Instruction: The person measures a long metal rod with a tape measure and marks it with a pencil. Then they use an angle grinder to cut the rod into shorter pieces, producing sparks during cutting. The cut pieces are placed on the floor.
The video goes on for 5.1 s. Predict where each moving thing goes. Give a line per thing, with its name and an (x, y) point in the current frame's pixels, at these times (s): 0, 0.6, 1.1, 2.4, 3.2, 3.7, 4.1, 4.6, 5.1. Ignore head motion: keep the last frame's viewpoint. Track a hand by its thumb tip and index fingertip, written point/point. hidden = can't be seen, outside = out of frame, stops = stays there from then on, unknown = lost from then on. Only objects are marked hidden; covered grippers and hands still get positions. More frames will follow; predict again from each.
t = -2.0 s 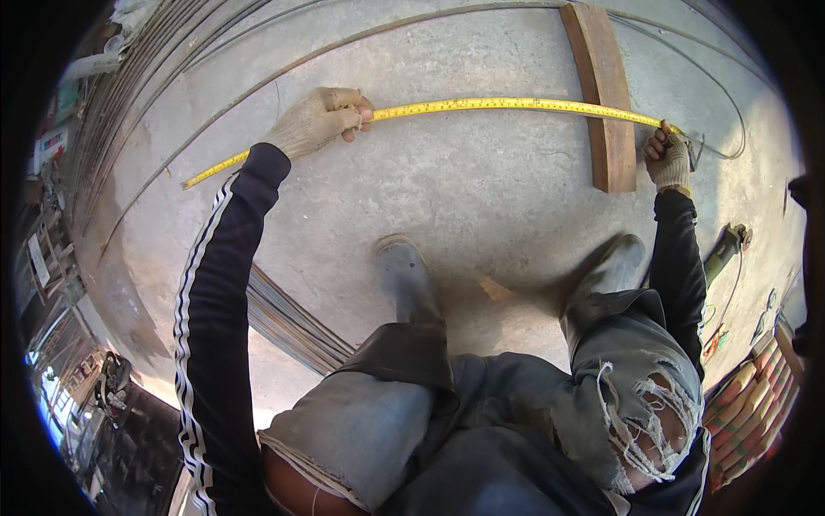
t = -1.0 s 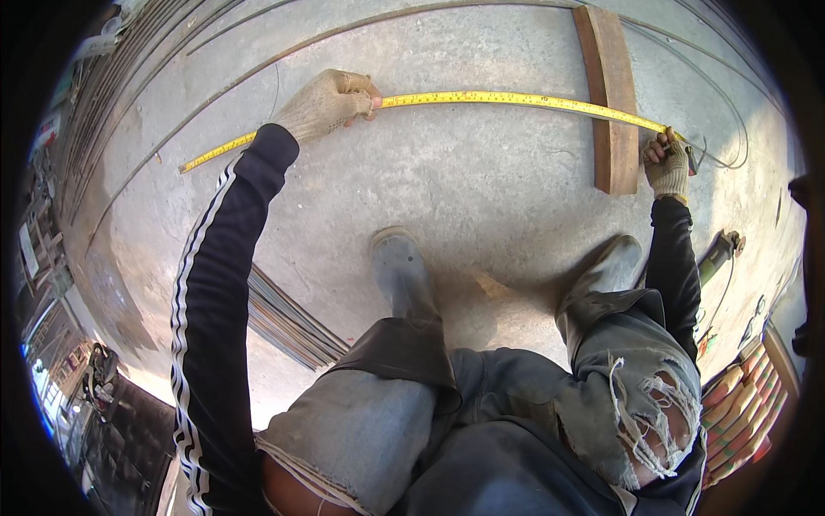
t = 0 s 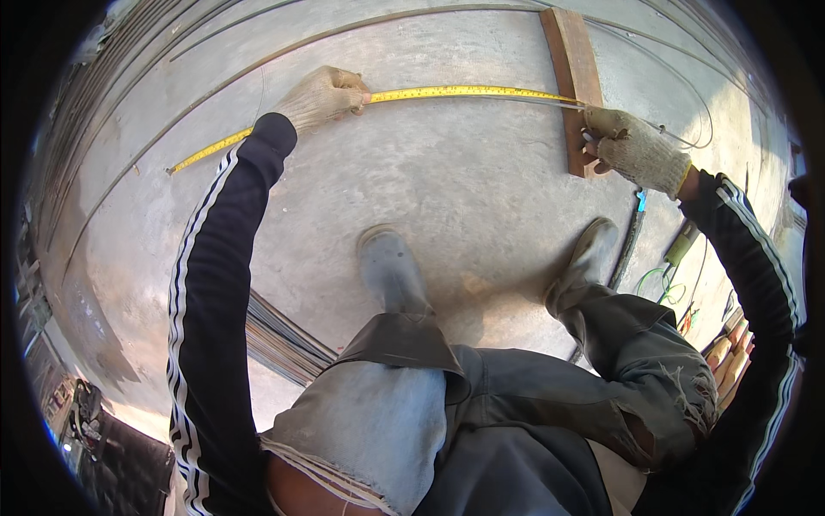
yellow tape measure with orange and black case: (458, 90) (413, 96) (449, 93) (440, 90) (437, 90) (439, 86) (443, 90) (460, 92) (454, 93)
long thin bent metal rod: (712, 126) (699, 111) (705, 126) (700, 128) (698, 128) (699, 130) (714, 123) (725, 145) (723, 136)
small white marking pencil: hidden (414, 128) (393, 113) (385, 115) (381, 103) (373, 126) hidden hidden hidden
left hand: (372, 99)/(363, 104) (380, 101)/(376, 98) (373, 99)/(368, 104) (367, 94)/(357, 101) (365, 96)/(357, 102) (364, 92)/(355, 95) (362, 95)/(357, 99) (351, 99)/(346, 105) (345, 102)/(343, 107)
right hand: (588, 141)/(575, 137) (399, 131)/(399, 127) (387, 117)/(389, 120) (382, 119)/(379, 125) (377, 106)/(379, 110) (372, 127)/(374, 130) (561, 88)/(553, 101) (644, 162)/(655, 143) (632, 147)/(645, 128)

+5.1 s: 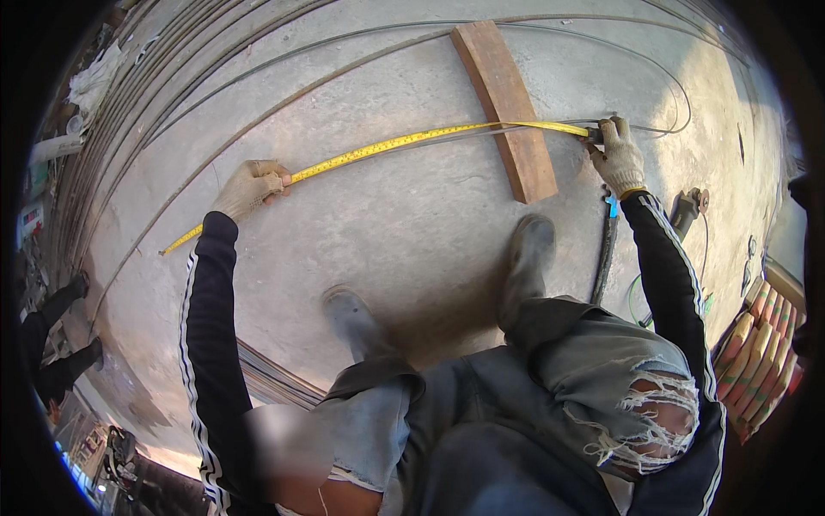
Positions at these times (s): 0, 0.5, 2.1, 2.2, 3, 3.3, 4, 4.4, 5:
yellow tape measure with orange and black case: (380, 147) (441, 123) (411, 89) (404, 85) (259, 69) (253, 74) (257, 79) (279, 58) (367, 32)
long thin bent metal rod: (688, 110) (691, 104) (682, 93) (682, 93) (682, 93) (682, 93) (682, 93) (665, 57) (680, 80)
left hand: (285, 180)/(287, 184) (279, 181)/(279, 189) (385, 112)/(390, 84) (375, 104)/(384, 74) (235, 97)/(230, 75) (232, 101)/(227, 79) (237, 107)/(229, 85) (228, 105)/(220, 81) (237, 100)/(233, 73)
right hand: (594, 146)/(604, 122) (635, 110)/(621, 98) (489, 104)/(498, 84) (489, 94)/(497, 76) (362, 36)/(376, 19) (346, 37)/(362, 21) (349, 42)/(362, 28) (405, 21)/(409, 6) (575, 33)/(578, 20)

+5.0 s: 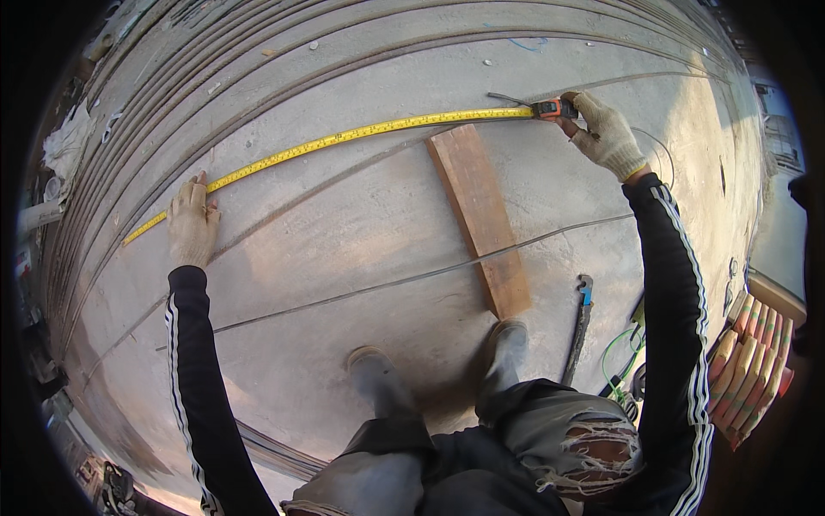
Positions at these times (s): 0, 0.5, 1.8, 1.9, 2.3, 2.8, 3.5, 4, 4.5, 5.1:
yellow tape measure with orange and black case: (335, 139) (390, 130) (416, 141) (418, 153) (418, 186) (398, 191) (412, 183) (441, 172) (494, 153) (516, 150)
long thin bent metal rod: (670, 161) (677, 171) (669, 178) (669, 176) (670, 165) (678, 161) (678, 161) (682, 163) (669, 183) (670, 183)
left hand: (210, 204)/(202, 173) (333, 162)/(328, 137) (345, 168)/(338, 155) (347, 179)/(340, 173) (365, 218)/(358, 209) (371, 215)/(359, 191) (309, 231)/(306, 228) (309, 234)/(307, 231) (292, 243)/(292, 244) (285, 239)/(285, 240)
right hand: (562, 119)/(567, 100) (576, 127)/(579, 111) (579, 132)/(581, 115) (579, 137)/(581, 119) (585, 151)/(583, 132) (596, 142)/(590, 117) (598, 139)/(597, 121) (620, 133)/(616, 115) (654, 126)/(650, 109) (663, 138)/(662, 123)

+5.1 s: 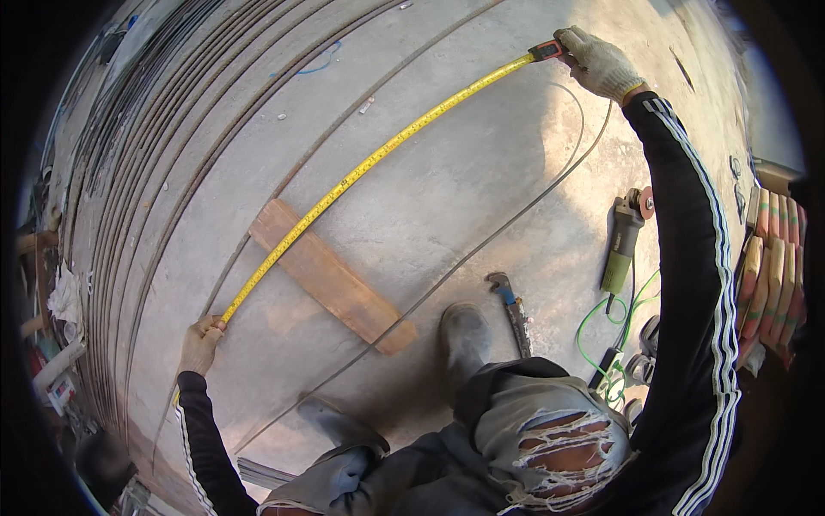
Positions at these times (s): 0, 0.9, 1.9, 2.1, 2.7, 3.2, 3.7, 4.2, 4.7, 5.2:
yellow tape measure with orange and black case: (342, 187) (357, 172) (447, 100) (448, 98) (453, 103) (450, 113) (341, 214) (290, 247) (260, 253) (278, 235)
long thin bent metal rod: (608, 110) (606, 114) (609, 134) (609, 135) (616, 136) (621, 134) (622, 113) (622, 115) (605, 172) (604, 167)
left hand: (219, 329)/(223, 326) (216, 283)/(219, 273) (509, 62)/(495, 70) (511, 64)/(493, 72) (522, 72)/(509, 80) (529, 76)/(510, 81) (487, 111)/(481, 109) (389, 192)/(365, 178) (243, 285)/(232, 275) (258, 275)/(245, 266)
right hand: (568, 58)/(557, 39) (564, 52)/(556, 33) (560, 60)/(551, 42) (559, 60)/(552, 41) (568, 59)/(563, 47) (568, 61)/(562, 42) (609, 70)/(593, 51) (609, 59)/(596, 39) (558, 62)/(546, 43) (581, 69)/(570, 50)

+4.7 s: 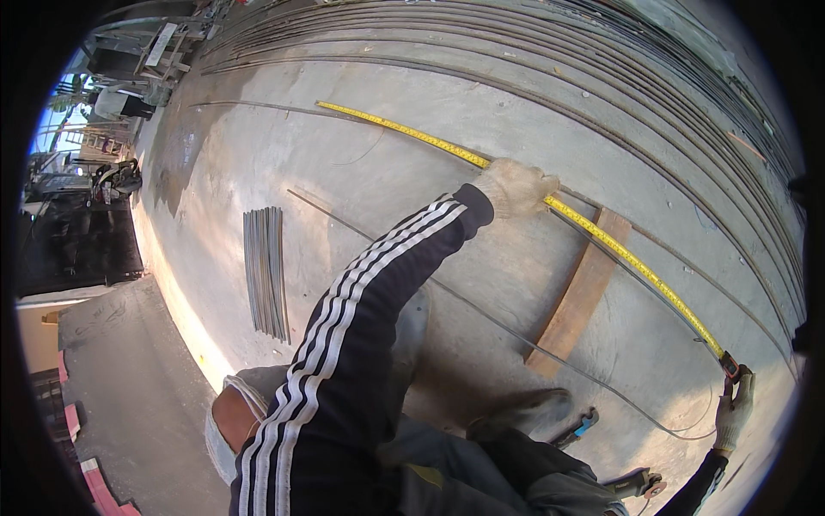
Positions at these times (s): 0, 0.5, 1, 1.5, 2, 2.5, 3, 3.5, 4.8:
yellow tape measure with orange and black case: (567, 213) (581, 224) (583, 230) stops
left hand: (544, 205)/(544, 189) (560, 220)/(559, 203) (563, 228)/(564, 212) (564, 229)/(563, 214) (567, 233)/(566, 218) (564, 234)/(565, 220) stops
right hand: (734, 380)/(742, 367) (732, 395)/(740, 383) (730, 396)/(738, 383) (732, 399)/(740, 383) (733, 401)/(741, 387) (733, 399)/(741, 385) (730, 400)/(738, 383) (727, 393)/(736, 379) (724, 396)/(733, 383)

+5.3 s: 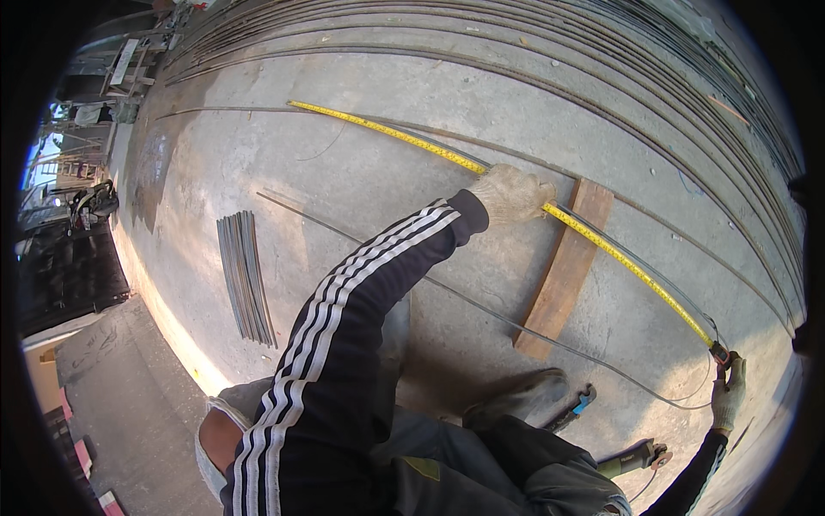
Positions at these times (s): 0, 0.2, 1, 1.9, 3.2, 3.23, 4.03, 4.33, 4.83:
yellow tape measure with orange and black case: (559, 214) (561, 215) (621, 253) (674, 284) (656, 293) (656, 293) (665, 303) (675, 323) (683, 328)
long thin bent metal rod: (706, 405) (706, 406) (706, 412) (681, 419) (679, 431) (679, 432) (684, 435) (681, 434) (677, 436)
left hand: (541, 212)/(541, 196) (542, 213)/(541, 197) (545, 210)/(546, 183) (693, 325)/(688, 307) (687, 319)/(658, 319) (686, 320)/(658, 318) (694, 333)/(673, 322) (710, 351)/(690, 347) (704, 356)/(691, 347)
right hand: (725, 369)/(732, 353) (725, 370)/(732, 354) (718, 361)/(729, 350) (713, 343)/(723, 332) (705, 373)/(714, 363) (704, 374)/(714, 364) (712, 389)/(722, 381) (709, 389)/(719, 380) (710, 390)/(713, 385)

